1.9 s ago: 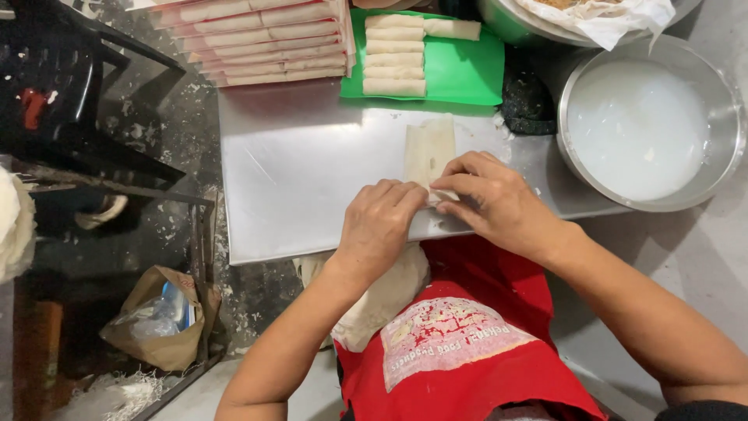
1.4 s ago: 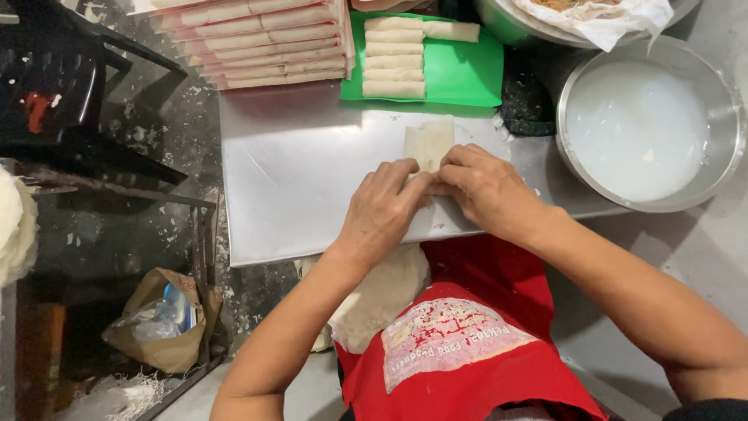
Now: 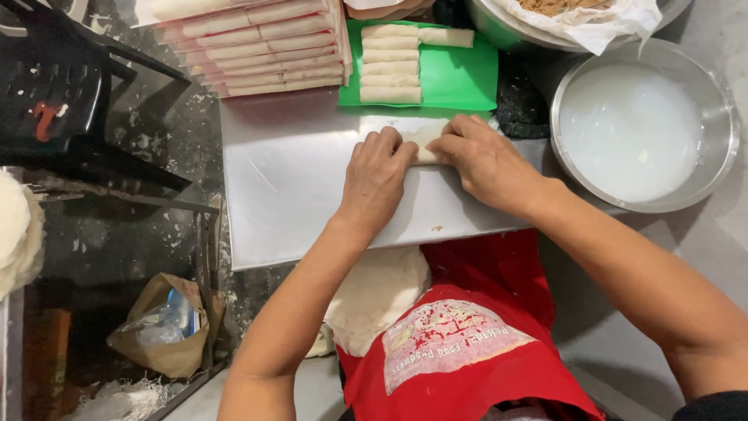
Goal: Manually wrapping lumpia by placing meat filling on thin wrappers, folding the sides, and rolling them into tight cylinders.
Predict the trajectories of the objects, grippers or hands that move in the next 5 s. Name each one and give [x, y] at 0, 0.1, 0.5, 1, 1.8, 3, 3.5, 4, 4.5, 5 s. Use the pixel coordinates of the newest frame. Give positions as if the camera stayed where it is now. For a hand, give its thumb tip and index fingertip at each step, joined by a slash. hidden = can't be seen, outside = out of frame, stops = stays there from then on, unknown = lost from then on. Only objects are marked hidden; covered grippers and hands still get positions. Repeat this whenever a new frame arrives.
rolled lumpia: [423, 150] [426, 146] [429, 139] [428, 126] [454, 62] [437, 52] stops
stack of round wrappers: [374, 292] [374, 292] [374, 292] [374, 292] [374, 292] [374, 292] [374, 292] [337, 291] [308, 270] [321, 201]
left hand: [410, 152]/[407, 157] [408, 154]/[409, 154] [405, 147]/[407, 141] [410, 133]/[407, 123] [424, 111]/[424, 89] [425, 104]/[424, 68] [308, 286]/[305, 283] [288, 275]/[301, 288] [264, 268]/[341, 256] [267, 210]/[304, 192]
right hand: [437, 153]/[434, 154] [440, 147]/[435, 149] [446, 141]/[436, 139] [444, 132]/[438, 124] [468, 69]/[472, 57] [461, 100]/[453, 65] [360, 315]/[349, 288] [361, 277]/[363, 268] [361, 312]/[343, 315] [365, 255]/[347, 238]

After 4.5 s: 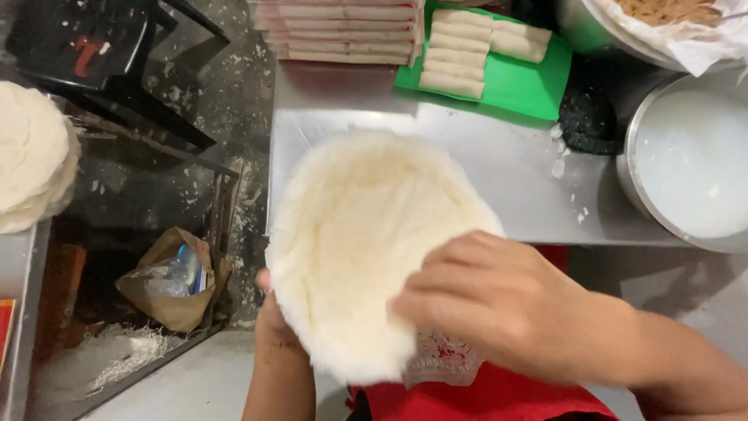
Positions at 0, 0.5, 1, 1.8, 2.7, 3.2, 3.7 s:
stack of round wrappers: [374, 251] [378, 182] [410, 185] [376, 206] [347, 161] stops
thin lumpia wrapper: hidden hidden [385, 213] [447, 176] [568, 156] [509, 187] [500, 200]
left hand: [302, 241]/[376, 242] [312, 184]/[348, 172] [387, 227]/[373, 183] [340, 180]/[346, 157] [296, 137]/[277, 122] [465, 239]/[470, 236] [471, 236]/[474, 246]
right hand: [423, 303]/[398, 302] [404, 245]/[389, 224] [398, 197]/[388, 199] [464, 147]/[456, 136] [582, 127]/[579, 85] [579, 210]/[600, 161] [502, 199]/[517, 137]

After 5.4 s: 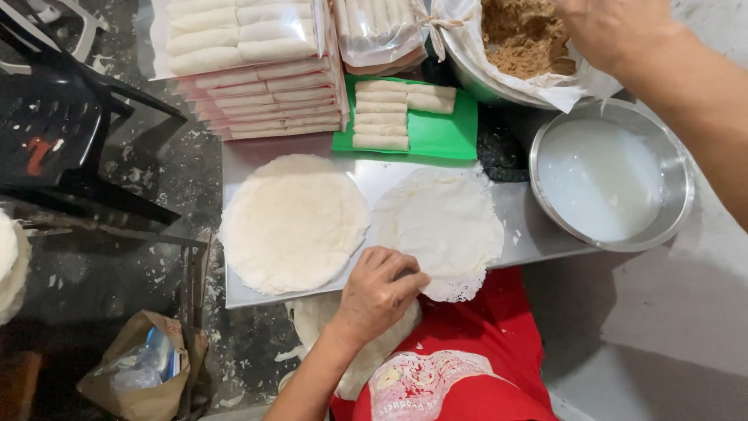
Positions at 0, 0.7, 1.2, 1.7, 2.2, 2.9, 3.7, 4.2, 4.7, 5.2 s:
thin lumpia wrapper: [438, 230] [438, 230] [438, 230] [438, 230] [438, 230] [438, 230] [437, 210] [437, 223] [443, 220] [433, 215]
metal fork: hidden [588, 69] [495, 256] [480, 259] [480, 254] [506, 156] [582, 67] stops
left hand: [423, 273]/[424, 281] [415, 269]/[419, 277] [422, 263]/[415, 268] [414, 267]/[418, 276] [415, 270]/[418, 275] [423, 279]/[418, 281] [431, 232]/[436, 225] [435, 250]/[431, 250] [439, 241]/[461, 232] [430, 249]/[443, 246]
right hand: [604, 15]/[591, 22] [615, 69]/[604, 68] [545, 260]/[509, 253] [528, 262]/[491, 253] [528, 256]/[492, 250] [572, 179]/[526, 159] [444, 240]/[440, 236] [448, 255]/[449, 256] [486, 257]/[490, 224] [448, 245]/[443, 223]

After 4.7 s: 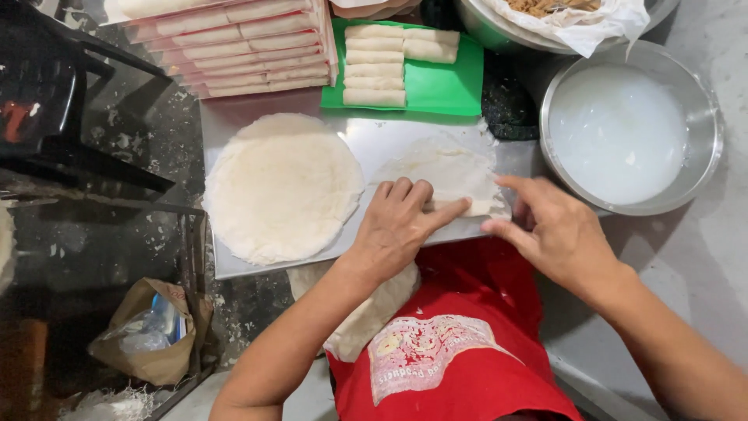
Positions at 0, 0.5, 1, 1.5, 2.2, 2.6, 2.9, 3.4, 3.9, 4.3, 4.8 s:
thin lumpia wrapper: [442, 184] [431, 178] [425, 188] [443, 190] [444, 181] [445, 182] [445, 183] [442, 174] [444, 163] [448, 148] [436, 98]
left hand: [438, 207]/[462, 197] [428, 215]/[442, 212] [386, 211]/[400, 209] [435, 227]/[440, 209] [437, 209]/[431, 209] [433, 193]/[428, 197] [431, 189]/[425, 188] [417, 178]/[419, 176] [418, 166]/[424, 159] [430, 156]/[428, 135] [402, 111]/[406, 85]
right hand: [488, 223]/[494, 188] [447, 211]/[442, 187] [448, 223]/[436, 217] [449, 229]/[444, 222] [449, 210]/[449, 207] [447, 200]/[444, 198] [452, 193]/[448, 193] [461, 178]/[454, 178] [466, 167]/[456, 164] [460, 164]/[458, 144] [456, 107]/[458, 96]

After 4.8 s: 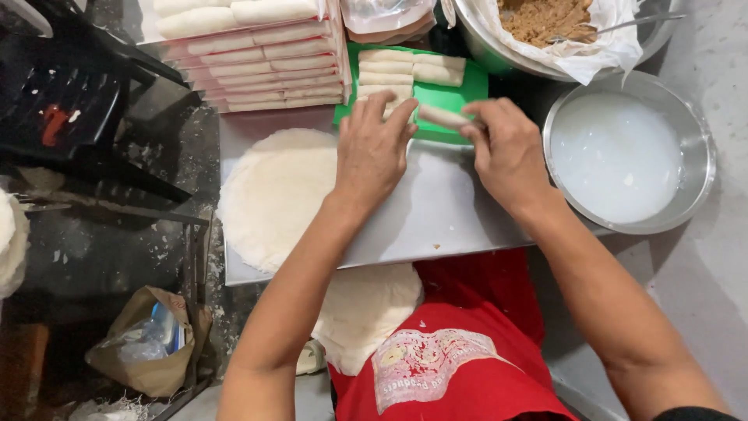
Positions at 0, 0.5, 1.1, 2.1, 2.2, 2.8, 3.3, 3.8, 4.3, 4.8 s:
thin lumpia wrapper: [445, 118] [438, 86] stops
left hand: [412, 129]/[417, 105] [398, 139]/[411, 115] [313, 173]/[301, 137] [361, 116]/[356, 78] [359, 115]/[356, 79] [361, 111]/[367, 95] [405, 104]/[412, 84] [403, 117]/[402, 76] [211, 248]/[206, 234] [301, 248]/[209, 196]
right hand: [463, 127]/[465, 116] [459, 92]/[460, 80] [497, 124]/[491, 81] [416, 120]/[411, 88] [410, 119]/[406, 92] [427, 111]/[422, 87] [461, 99]/[454, 81] [459, 111]/[455, 78] [294, 270]/[288, 249] [297, 255]/[309, 246]

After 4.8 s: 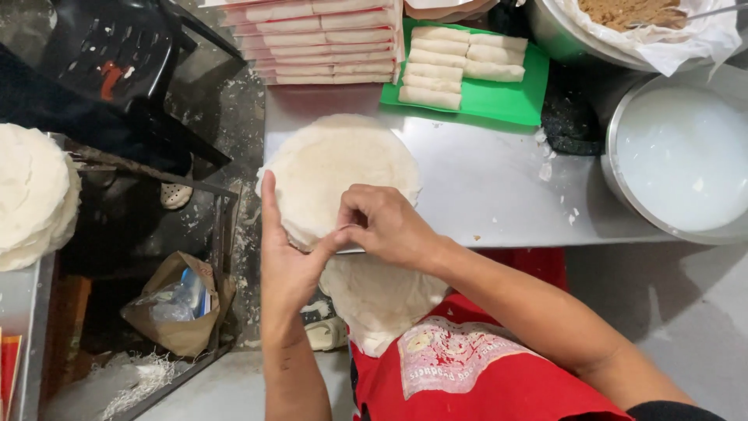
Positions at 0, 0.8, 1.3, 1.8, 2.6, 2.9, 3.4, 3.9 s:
stack of round wrappers: [340, 181] [368, 176] [378, 171] [377, 191] [324, 167] stops
thin lumpia wrapper: hidden [354, 173] [363, 162] [381, 156] [475, 146] [471, 172] [479, 196] [462, 192]
left hand: [343, 230]/[256, 170] [388, 209]/[285, 137] [352, 212]/[298, 139] [355, 171]/[310, 127] [275, 160]/[247, 128] [406, 205]/[394, 191] [440, 239]/[467, 249] [450, 236]/[464, 247]
right hand: [336, 236]/[349, 228] [362, 195]/[365, 187] [373, 186]/[376, 170] [392, 143]/[391, 147] [503, 125]/[491, 107] [526, 178]/[530, 145] [599, 191]/[618, 156] [450, 202]/[479, 140]

